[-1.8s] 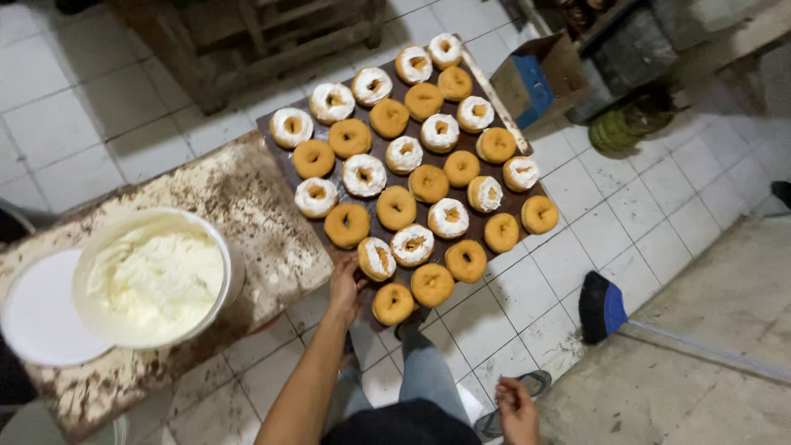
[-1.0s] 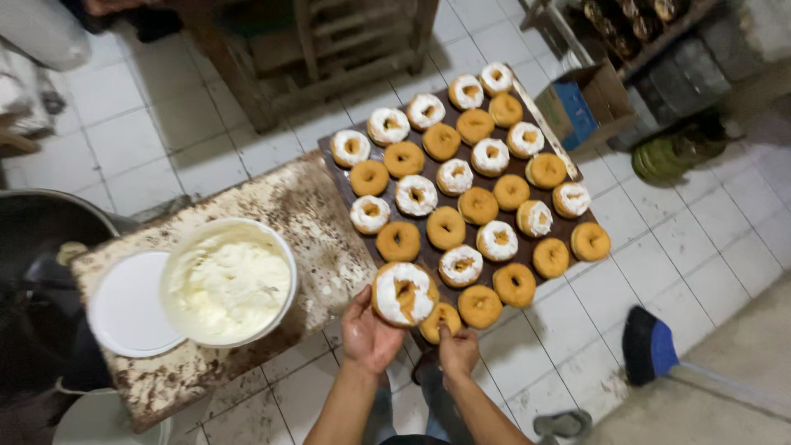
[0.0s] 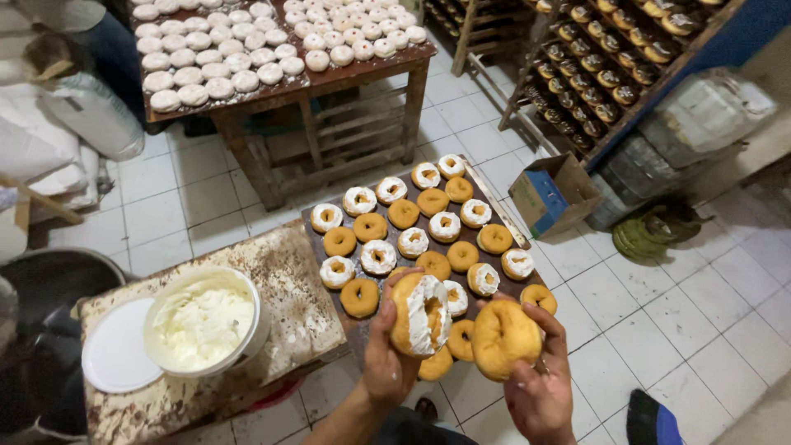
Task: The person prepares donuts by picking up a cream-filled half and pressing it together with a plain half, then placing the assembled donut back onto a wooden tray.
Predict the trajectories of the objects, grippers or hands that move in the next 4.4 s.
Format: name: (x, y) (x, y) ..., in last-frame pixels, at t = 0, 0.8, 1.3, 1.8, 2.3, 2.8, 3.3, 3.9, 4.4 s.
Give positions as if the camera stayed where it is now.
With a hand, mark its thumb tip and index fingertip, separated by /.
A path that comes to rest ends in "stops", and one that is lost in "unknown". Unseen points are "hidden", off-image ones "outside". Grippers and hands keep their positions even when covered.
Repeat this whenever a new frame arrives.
cream-topped donut: (419, 315) (435, 373) outside outside (311, 429) (380, 324) (268, 401) outside outside
golden ring donut: (506, 339) (471, 362) outside outside (350, 401) (412, 330) (293, 401) outside outside
left hand: (387, 301)/(417, 271) (422, 372)/(428, 320) outside outside (296, 441)/(319, 369) (379, 332)/(370, 289) (261, 420)/(269, 354) outside outside
right hand: (514, 360)/(524, 305) (461, 379)/(478, 322) outside outside (346, 420)/(366, 361) (427, 356)/(423, 302) (306, 438)/(316, 366) outside outside

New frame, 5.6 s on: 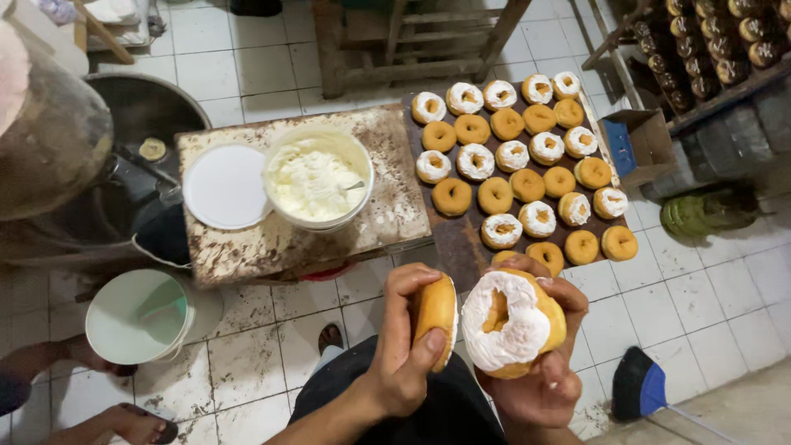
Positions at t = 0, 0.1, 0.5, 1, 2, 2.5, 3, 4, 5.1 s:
cream-topped donut: (436, 321) (410, 355) (287, 426) (281, 416) (364, 380) (365, 361) (365, 349) (389, 343) (429, 295)
golden ring donut: (512, 321) (463, 331) (345, 391) (333, 417) (400, 385) (392, 380) (386, 370) (410, 379) (464, 286)
left hand: (440, 337)/(432, 276) (418, 370)/(415, 301) (306, 428)/(323, 347) (295, 412)/(320, 342) (357, 379)/(375, 326) (357, 359)/(376, 307) (358, 346)/(375, 298) (386, 350)/(398, 300) (386, 282)/(424, 283)
right hand: (555, 367)/(548, 287) (464, 365)/(498, 305) (355, 412)/(378, 357) (351, 431)/(363, 386) (400, 395)/(420, 372) (387, 396)/(411, 377) (386, 390)/(406, 370) (410, 401)/(424, 374) (490, 286)/(475, 278)

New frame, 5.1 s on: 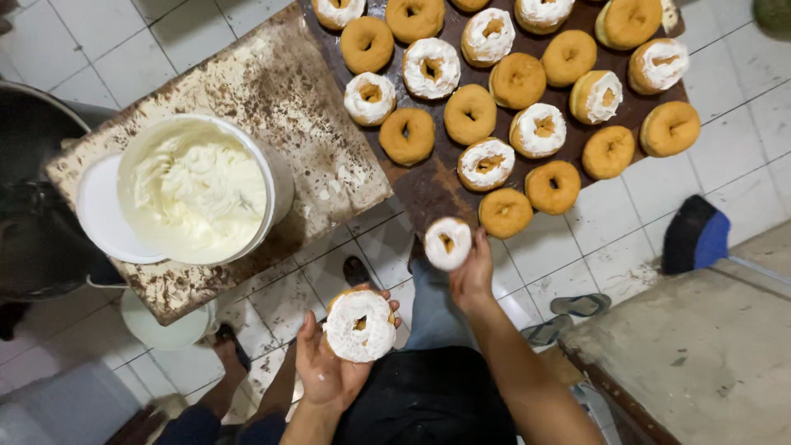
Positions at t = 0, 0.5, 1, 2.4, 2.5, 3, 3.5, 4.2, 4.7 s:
cream-topped donut: (360, 325) (394, 281) (468, 236) (457, 251) stops
golden ring donut: (447, 244) (433, 195) stops
cream-topped donut: (486, 164) (486, 164) (486, 164) (492, 188) (472, 214) outside outside outside outside
golden ring donut: (504, 213) (504, 213) (504, 213) (518, 248) (532, 266) outside outside (604, 351) outside
left hand: (304, 313)/(366, 290) (356, 265)/(393, 263) (430, 232)/(436, 231) (464, 162)/(495, 167) (426, 185)/(475, 182) outside/(193, 411) outside outside/(432, 405) outside/(367, 391)
right hand: (484, 233)/(466, 221) (463, 235)/(460, 223) (487, 267)/(490, 255) (512, 252)/(523, 242) (533, 269)/(539, 249) outside/(367, 380) outside (715, 312)/(603, 265) outside

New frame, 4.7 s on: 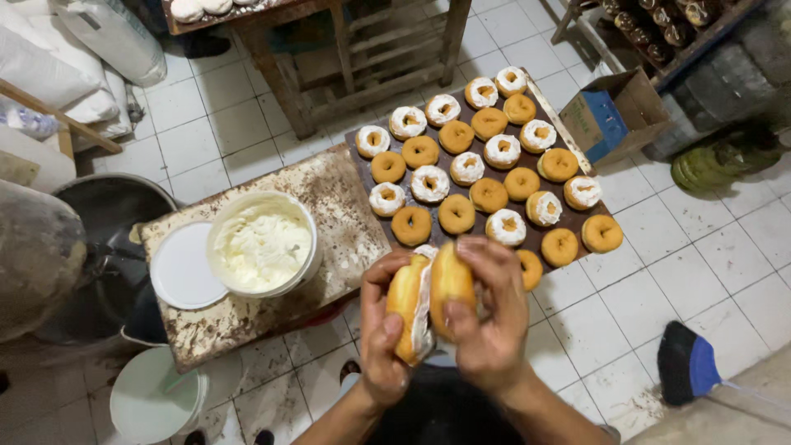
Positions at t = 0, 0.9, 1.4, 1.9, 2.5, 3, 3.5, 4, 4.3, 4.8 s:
cream-topped donut: (410, 309) outside (210, 443) (365, 309) (450, 302) (310, 388) outside outside (335, 414) (432, 316)
golden ring donut: (451, 292) outside (251, 382) (380, 347) (489, 263) (335, 431) outside outside (379, 373) (486, 279)
left hand: (390, 315)/(401, 259) outside/(188, 386) outside/(225, 363) (347, 328)/(364, 271) (443, 319)/(435, 264) (296, 410)/(311, 338) outside outside/(247, 429) (318, 434)/(337, 363) (431, 334)/(427, 289)
right hand: (452, 299)/(464, 249) outside (251, 403)/(278, 345) (379, 390)/(395, 332) (505, 281)/(500, 235) outside/(352, 410) outside outside/(331, 395) (385, 380)/(400, 333) (522, 299)/(507, 241)

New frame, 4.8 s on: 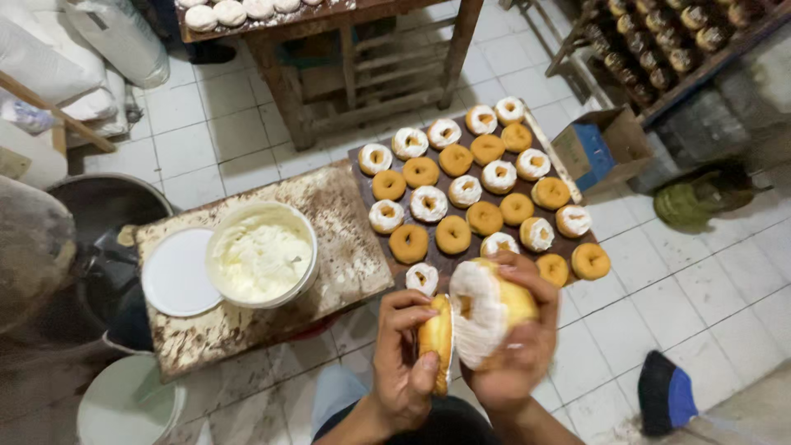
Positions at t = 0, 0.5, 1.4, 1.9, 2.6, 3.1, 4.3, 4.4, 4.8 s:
cream-topped donut: (435, 344) (368, 312) (345, 349) (429, 316) (483, 311) stops
golden ring donut: (491, 313) (353, 372) (471, 287) (471, 273) stops
cream-topped donut: (499, 246) (499, 246) (499, 246) (499, 246) (499, 246) (499, 246) (433, 278) (386, 311) outside
golden ring donut: (513, 292) (513, 292) (513, 292) (513, 292) (513, 292) (512, 293) (488, 332) (445, 362) outside
left hand: (433, 360)/(430, 317) (349, 314)/(360, 274) (319, 312)/(357, 319) (414, 286)/(429, 292) (468, 267)/(461, 270) (480, 245)/(478, 255) (392, 258)/(444, 252) (342, 295)/(398, 278) outside/(195, 419)
right hand: (522, 332)/(507, 277) (373, 415)/(394, 346) (497, 284)/(479, 280) (482, 309)/(475, 304) (498, 327)/(499, 320) (510, 308)/(514, 313) (522, 332)/(481, 304) (478, 344)/(437, 325) (362, 440)/(348, 388)

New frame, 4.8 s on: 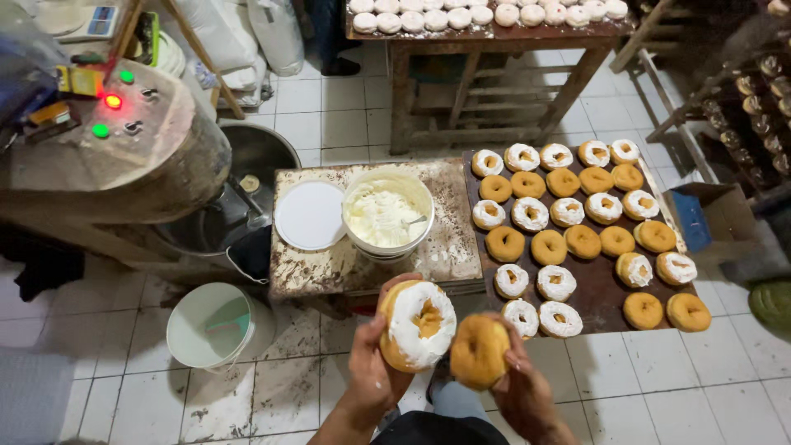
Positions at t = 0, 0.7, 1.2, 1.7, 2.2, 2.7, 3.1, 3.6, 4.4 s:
cream-topped donut: (418, 325) (516, 265) (588, 234) (551, 235) (466, 226) (478, 223) (486, 216) (504, 218) (549, 237)
golden ring donut: (480, 350) (569, 286) (656, 208) (602, 222) (483, 237) (491, 231) (518, 223) (552, 208) (592, 205)
left hand: (379, 314)/(416, 278) (540, 305)/(508, 247) (584, 242)/(569, 206) (538, 234)/(540, 206) (450, 233)/(473, 209) (456, 226)/(482, 207) (471, 213)/(490, 195) (489, 213)/(504, 195) (547, 238)/(546, 209)
right hand: (511, 349)/(489, 316) (604, 295)/(584, 259) (652, 238)/(662, 187) (576, 247)/(604, 201) (466, 276)/(502, 225) (460, 270)/(497, 222) (497, 259)/(530, 209) (523, 238)/(554, 194) (587, 239)/(607, 203)

